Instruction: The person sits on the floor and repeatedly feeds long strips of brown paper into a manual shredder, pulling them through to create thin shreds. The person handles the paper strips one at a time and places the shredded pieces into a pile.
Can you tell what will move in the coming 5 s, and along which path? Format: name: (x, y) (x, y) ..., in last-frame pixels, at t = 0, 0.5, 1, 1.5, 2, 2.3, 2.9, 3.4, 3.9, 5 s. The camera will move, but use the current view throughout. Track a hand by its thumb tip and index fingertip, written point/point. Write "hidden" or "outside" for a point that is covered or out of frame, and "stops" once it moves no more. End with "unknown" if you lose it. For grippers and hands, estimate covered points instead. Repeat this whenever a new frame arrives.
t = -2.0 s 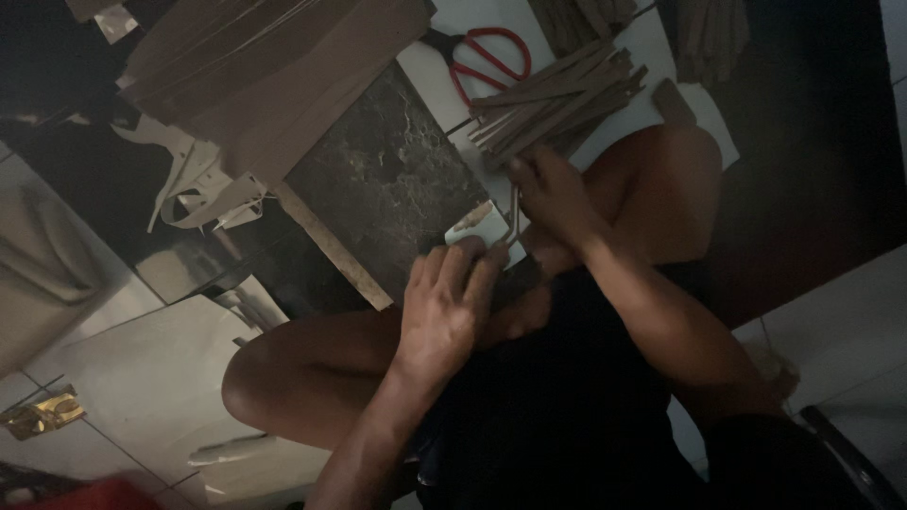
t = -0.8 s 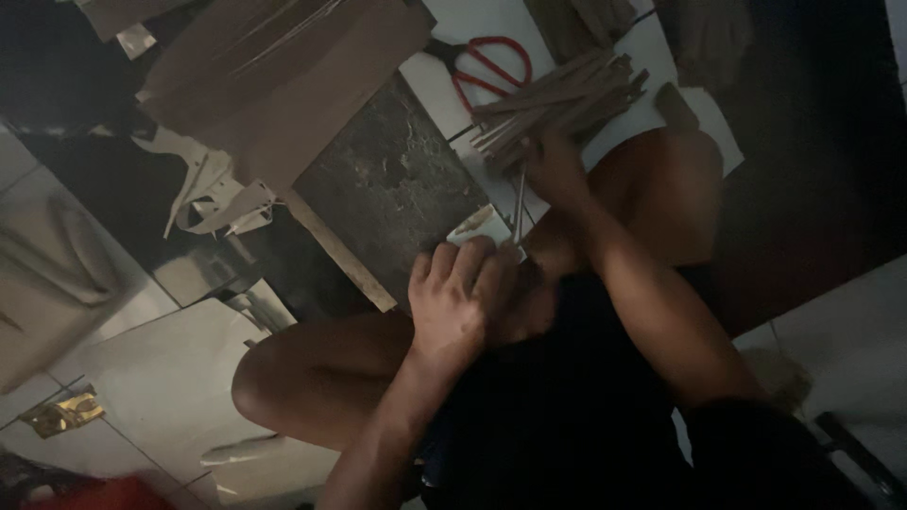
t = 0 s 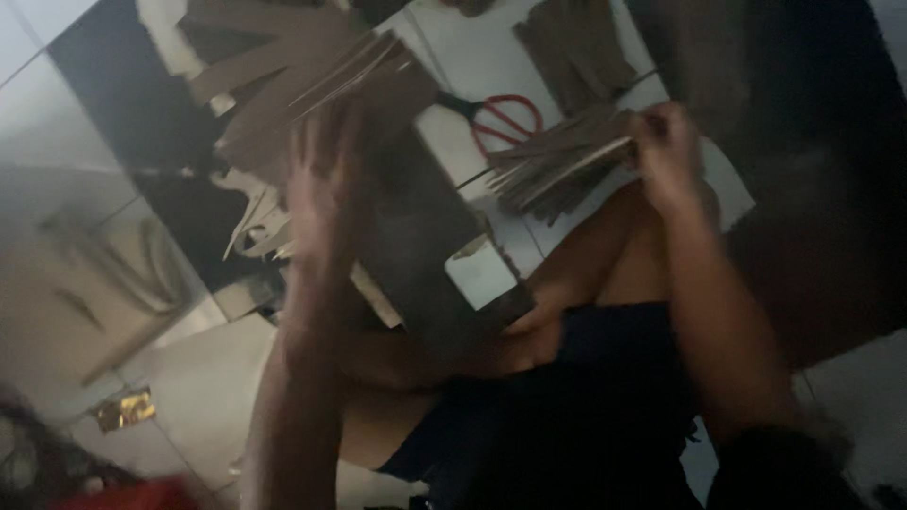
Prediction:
brown paper strip: hidden (337, 175) (435, 267) (408, 284) (412, 291) (428, 289) (434, 299) (446, 285) (484, 257) (508, 236)
left hand: (358, 167)/(357, 111) (355, 206)/(373, 166) (431, 297)/(442, 259) (450, 271)/(448, 252) (446, 282)/(456, 256) (458, 274)/(463, 242) (467, 283)/(468, 257) (463, 286)/(467, 258) (461, 283)/(470, 258) (470, 278)/(475, 257)
right hand: (639, 117)/(641, 112) (625, 130)/(637, 116) (495, 239)/(484, 217) (490, 252)/(473, 237) (494, 244)/(482, 233) (488, 228)/(487, 229) (490, 229)/(492, 235) (499, 217)/(503, 230) (508, 200)/(513, 218) (533, 188)/(542, 196)

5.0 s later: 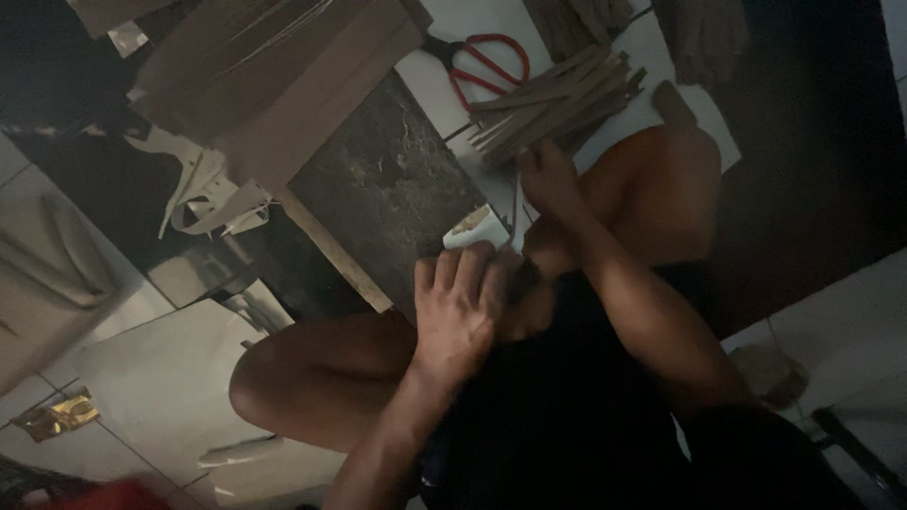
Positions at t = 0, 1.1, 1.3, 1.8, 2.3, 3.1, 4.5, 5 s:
brown paper strip: (514, 213) (467, 262) (438, 277) (428, 283) (443, 285) (454, 279) (502, 230) (503, 220)
left hand: (498, 274)/(504, 250) (460, 285)/(474, 239) (478, 276)/(472, 244) (470, 279)/(484, 252) (475, 284)/(486, 245) (477, 294)/(484, 257) (473, 283)/(486, 253) (488, 287)/(491, 250)
right hand: (526, 151)/(532, 159) (523, 261)/(516, 238) (508, 244)/(494, 226) (518, 239)/(500, 239) (518, 224)/(510, 212) (501, 209)/(501, 220) (499, 169)/(503, 182) (509, 159)/(512, 166)

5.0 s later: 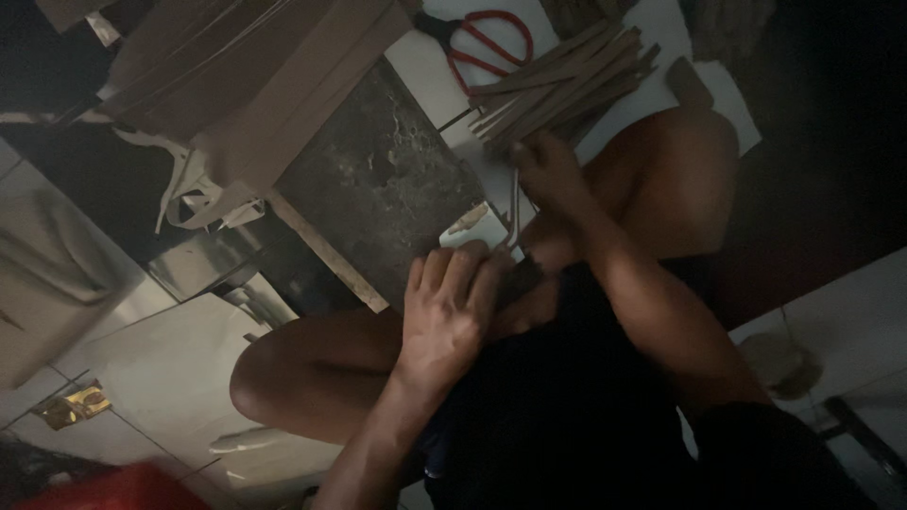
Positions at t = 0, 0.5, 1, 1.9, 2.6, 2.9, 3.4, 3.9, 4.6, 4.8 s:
brown paper strip: (514, 213) (525, 196) (573, 99) hidden hidden hidden hidden hidden hidden hidden
brown paper strip: hidden hidden hidden hidden (308, 35) (357, 144) (438, 259) (427, 271) (451, 279) (455, 283)
left hand: (499, 284)/(503, 245) (505, 285)/(521, 255) (507, 275)/(516, 256) (351, 112)/(322, 52) (327, 66)/outside (387, 166)/(386, 110) (479, 254)/(475, 218) (475, 273)/(487, 238) (489, 263)/(497, 226) (487, 265)/(496, 236)
right hand: (521, 149)/(524, 156) (536, 132)/(540, 133) (654, 73)/(653, 62) (659, 77)/(661, 66) (637, 81)/(644, 69) (638, 116)/(638, 99) (536, 223)/(518, 201) (533, 218)/(509, 219) (509, 196)/(510, 201) (512, 190)/(515, 202)

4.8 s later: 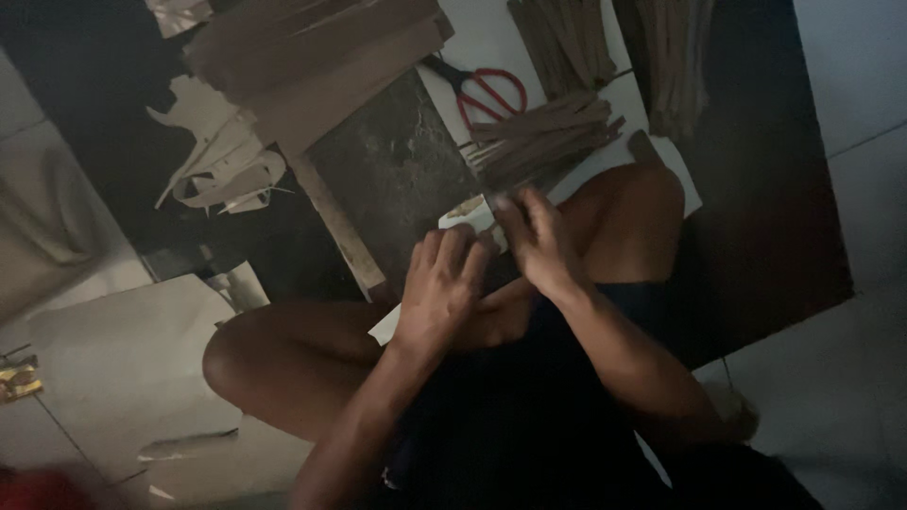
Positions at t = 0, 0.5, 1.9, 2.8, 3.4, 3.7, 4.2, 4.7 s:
brown paper strip: (442, 280) (462, 261) (503, 218) (513, 216) (542, 187) (601, 182) (433, 263) (429, 269)
left hand: (475, 264)/(487, 236) (480, 268)/(489, 238) (488, 258)/(494, 240) (488, 262)/(502, 235) (484, 270)/(507, 232) (519, 269)/(514, 241) (470, 261)/(483, 220) (483, 261)/(489, 233)
right hand: (502, 201)/(501, 214) (507, 188)/(508, 198) (513, 163)/(516, 168) (525, 161)/(530, 166) (589, 122)/(602, 112) (723, 171)/(716, 167) (537, 266)/(533, 241) (531, 236)/(510, 217)

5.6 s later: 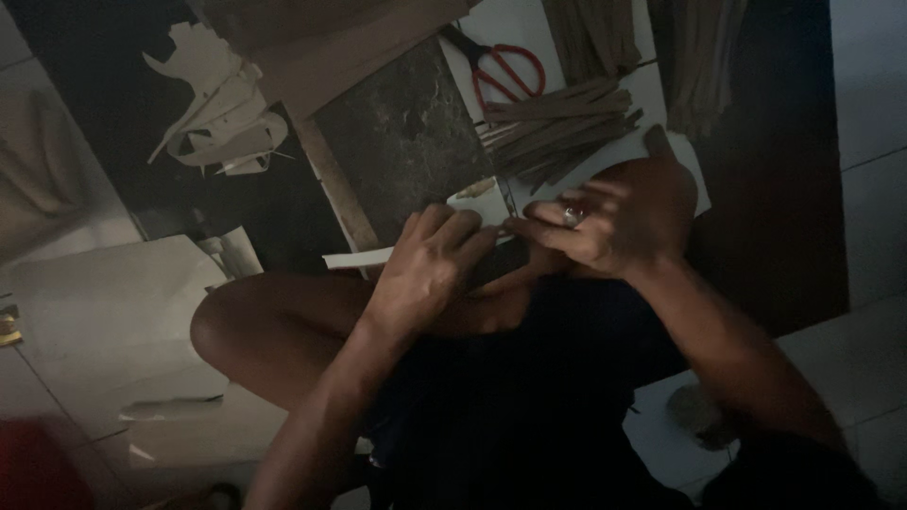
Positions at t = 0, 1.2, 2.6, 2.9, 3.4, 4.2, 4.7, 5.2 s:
brown paper strip: (418, 248) (458, 268) (503, 243) (508, 240) (512, 240) (508, 234) (503, 231) (502, 227)
left hand: (470, 254)/(493, 230) (481, 264)/(497, 236) (493, 277)/(499, 244) (486, 264)/(502, 240) (478, 275)/(491, 253) (488, 269)/(499, 251) (489, 268)/(500, 246) (506, 279)/(507, 250)
right hand: (535, 230)/(514, 221) (514, 199)/(509, 212) (513, 175)/(520, 193) (513, 173)/(519, 177) (518, 176)/(513, 179) (501, 166)/(496, 165) (493, 166)/(496, 174) (490, 166)/(492, 160)

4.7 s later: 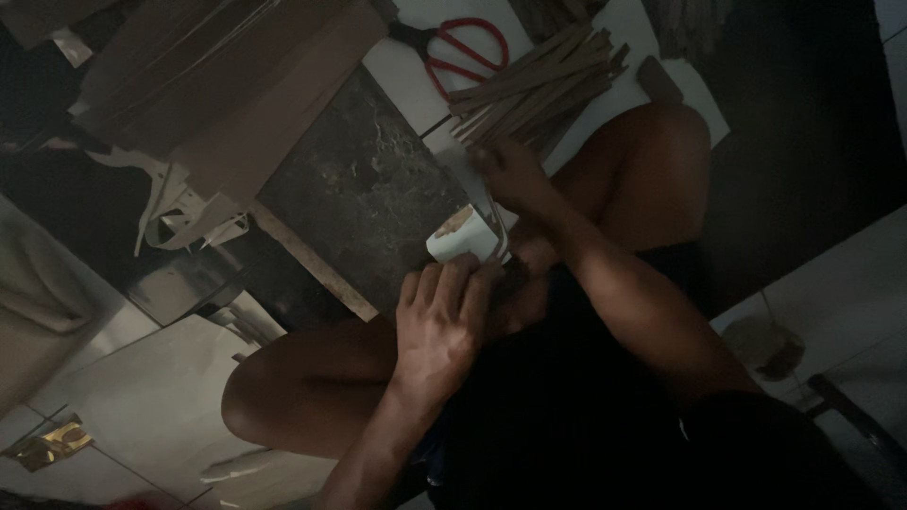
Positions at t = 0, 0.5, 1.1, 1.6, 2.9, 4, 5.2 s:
brown paper strip: (496, 227) (494, 223) (508, 197) (611, 181) (569, 113) hidden hidden
pile of narrow brown strips: (536, 86) (536, 86) (536, 86) (536, 86) (536, 86) (536, 86) (516, 92)
bunch of wide brown strips: hidden hidden hidden hidden hidden (206, 22) (307, 176)
left hand: (481, 284)/(487, 260) (501, 294)/(494, 264) (496, 279)/(502, 259) (491, 267)/(495, 257) (482, 270)/(480, 252) (251, 42)/outside (403, 189)/(353, 149)
right hand: (474, 151)/(481, 156) (471, 152)/(473, 141) (529, 111)/(528, 90) (720, 118)/(714, 112) (667, 45)/(661, 23) (698, 35)/(684, 20) (509, 144)/(504, 62)

